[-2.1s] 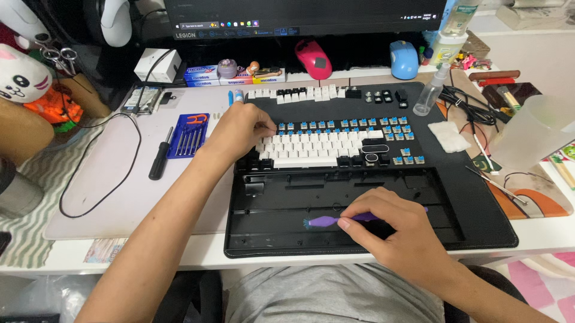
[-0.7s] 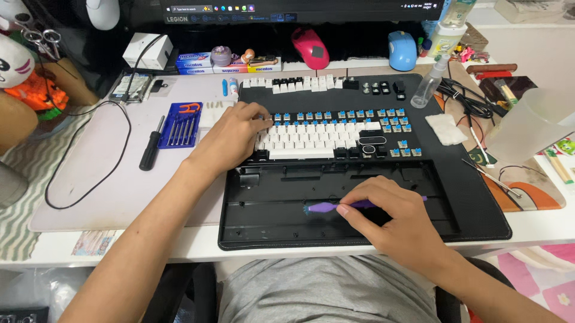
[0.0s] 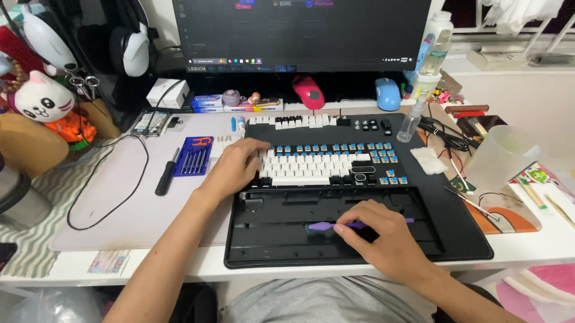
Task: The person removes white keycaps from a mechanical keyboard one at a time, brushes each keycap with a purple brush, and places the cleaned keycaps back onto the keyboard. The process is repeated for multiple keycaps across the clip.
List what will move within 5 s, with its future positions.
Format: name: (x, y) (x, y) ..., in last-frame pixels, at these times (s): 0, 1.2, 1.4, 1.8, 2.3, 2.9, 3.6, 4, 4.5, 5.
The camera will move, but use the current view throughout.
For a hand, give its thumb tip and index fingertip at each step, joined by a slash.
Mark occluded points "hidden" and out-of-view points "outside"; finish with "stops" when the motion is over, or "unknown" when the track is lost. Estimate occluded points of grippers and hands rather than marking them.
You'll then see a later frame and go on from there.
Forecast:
purple toothbrush: (359, 223) (359, 225) (359, 225) (361, 222) (366, 219) (362, 221) (370, 213) stops
white keycap: (279, 126) (279, 126) (279, 126) (279, 126) (280, 126) (310, 224) (314, 220) (320, 219) (326, 218) (326, 209)
left hand: (250, 159)/(267, 147) (270, 161)/(268, 157) (270, 139)/(266, 148) (277, 129)/(279, 119) (278, 131)/(277, 128) (312, 240)/(317, 190) (317, 230)/(324, 184) (323, 227)/(329, 196) (330, 227)/(327, 202) (328, 225)/(315, 192)
right hand: (337, 230)/(338, 230) (337, 232)/(338, 231) (337, 232)/(338, 232) (340, 228)/(342, 226) (344, 226)/(348, 223) (336, 231)/(337, 224) (341, 219)/(343, 214) (342, 221)/(346, 216) (343, 221)/(347, 215) (350, 213)/(352, 209)

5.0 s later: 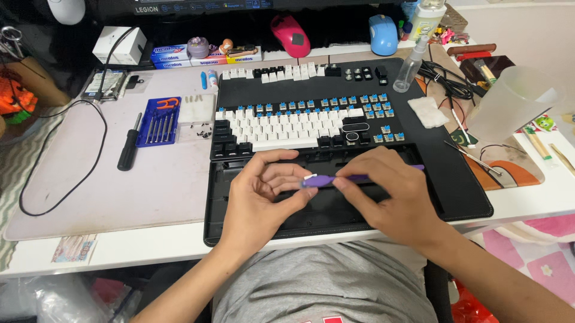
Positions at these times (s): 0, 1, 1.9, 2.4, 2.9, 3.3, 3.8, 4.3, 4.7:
purple toothbrush: (362, 176) (361, 182) (361, 176) (367, 168) (361, 179) (362, 176) (356, 184) (370, 167) (373, 171)
white keycap: (310, 178) (308, 189) (304, 175) (306, 178) (310, 181) (303, 187) (306, 187) (307, 177) (307, 183)
left hand: (313, 194)/(297, 157) (306, 201)/(312, 161) (312, 187)/(315, 167) (313, 187)/(307, 170) (317, 198)/(306, 172) (320, 202)/(311, 176) (321, 207)/(306, 183) (309, 189)/(311, 174) (315, 196)/(288, 136)
right hand: (338, 180)/(341, 175) (326, 192)/(329, 192) (336, 179)/(340, 176) (342, 171)/(345, 168) (332, 185)/(338, 182) (335, 181)/(339, 178) (331, 190)/(336, 189) (348, 166)/(353, 169) (341, 175)/(345, 173)

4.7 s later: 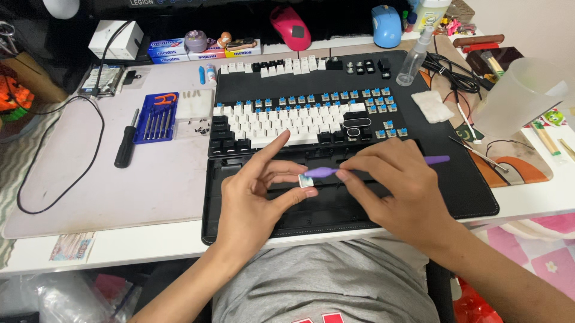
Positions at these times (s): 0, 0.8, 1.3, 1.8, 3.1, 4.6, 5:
purple toothbrush: (375, 167) (370, 170) (363, 172) (371, 166) (374, 168) stops
white keycap: (305, 180) (305, 182) (303, 180) (306, 181) (271, 160) (263, 114) (258, 107)
left hand: (314, 193)/(285, 131) (309, 192)/(286, 133) (310, 192)/(287, 134) (313, 192)/(287, 134) (279, 170)/(268, 134) (258, 119)/(263, 111) (256, 77)/(257, 65)
right hand: (341, 171)/(345, 169) (338, 179)/(341, 177) (333, 181)/(336, 177) (342, 173)/(344, 167) (342, 179)/(345, 174) (342, 182)/(345, 181) (342, 184)/(344, 179)

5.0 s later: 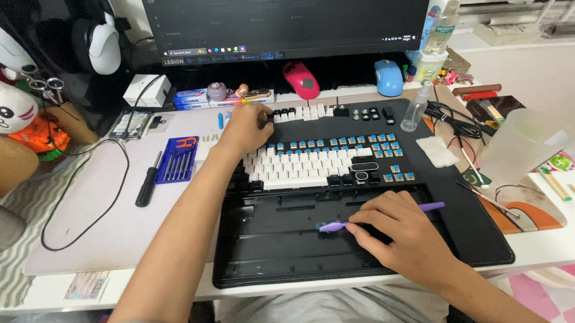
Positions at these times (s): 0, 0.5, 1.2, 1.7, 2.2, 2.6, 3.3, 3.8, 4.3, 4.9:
purple toothbrush: (381, 216) (383, 217) (386, 215) (371, 227) (368, 227) (366, 226) (365, 220) (374, 211) (360, 219) (371, 211)
white keycap: (277, 118) (280, 117) (300, 207) (300, 243) (311, 237) (312, 233) (308, 224) (308, 225) (314, 223) (306, 221)
left hand: (269, 124)/(271, 113) (278, 123)/(274, 116) (299, 211)/(301, 201) (305, 249)/(313, 208) (320, 242)/(311, 202) (316, 239)/(313, 198) (316, 234)/(315, 217) (315, 231)/(309, 220) (316, 234)/(313, 217) (314, 231)/(312, 203)
right hand: (350, 228)/(352, 223) (352, 227)/(354, 223) (359, 217)/(361, 216) (338, 238)/(343, 235) (332, 236)/(338, 232) (336, 233)/(340, 229) (334, 227)/(338, 223) (348, 215)/(351, 211) (334, 223)/(338, 221) (347, 212)/(350, 211)

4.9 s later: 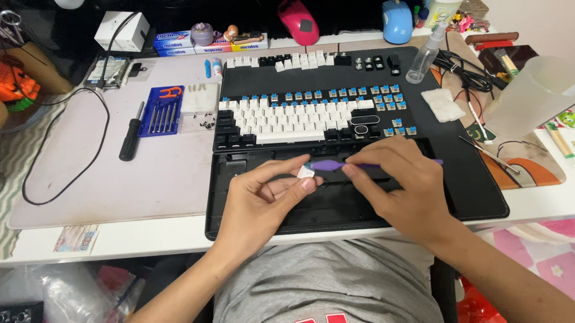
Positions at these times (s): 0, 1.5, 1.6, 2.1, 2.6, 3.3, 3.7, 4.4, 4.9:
purple toothbrush: (374, 164) (378, 164) (369, 175) (375, 166) (378, 163) (365, 179) (373, 170) (363, 178) (372, 169)
white keycap: (305, 172) (308, 180) (309, 180) (307, 181) (303, 174) (310, 183) (311, 188) (308, 186) (306, 184)
left hand: (311, 186)/(311, 156) (314, 193)/(309, 159) (315, 195)/(310, 160) (312, 194)/(310, 176) (308, 190)/(307, 165) (310, 195)/(282, 130) (313, 199)/(286, 142) (312, 198)/(287, 150) (311, 198)/(285, 154)
right hand: (348, 165)/(351, 164) (349, 164)/(352, 163) (342, 176)/(347, 172) (348, 165)/(352, 166) (352, 163)/(356, 163) (332, 186)/(337, 181) (335, 177)/(342, 176) (330, 185)/(335, 182) (336, 168)/(342, 170)

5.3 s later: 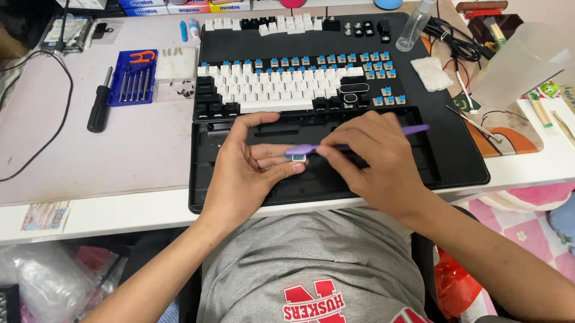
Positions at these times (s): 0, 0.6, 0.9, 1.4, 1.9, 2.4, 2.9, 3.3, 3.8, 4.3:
purple toothbrush: (358, 140) (357, 142) (357, 139) (355, 136) (374, 132) (375, 136) (392, 127) (388, 128) (390, 123) (345, 169)
left hand: (303, 169)/(276, 122) (304, 166)/(277, 123) (305, 168)/(282, 122) (303, 166)/(282, 122) (303, 167)/(282, 124) (306, 166)/(282, 122) (307, 166)/(286, 124) (299, 162)/(289, 122) (295, 157)/(299, 124) (287, 141)/(305, 143)
right hand: (318, 148)/(325, 146) (321, 146)/(328, 146) (324, 143)/(329, 143) (322, 143)/(328, 143) (334, 146)/(340, 146) (326, 150)/(332, 148) (340, 136)/(351, 138) (339, 143)/(346, 140) (339, 134)/(349, 130) (304, 170)/(298, 146)

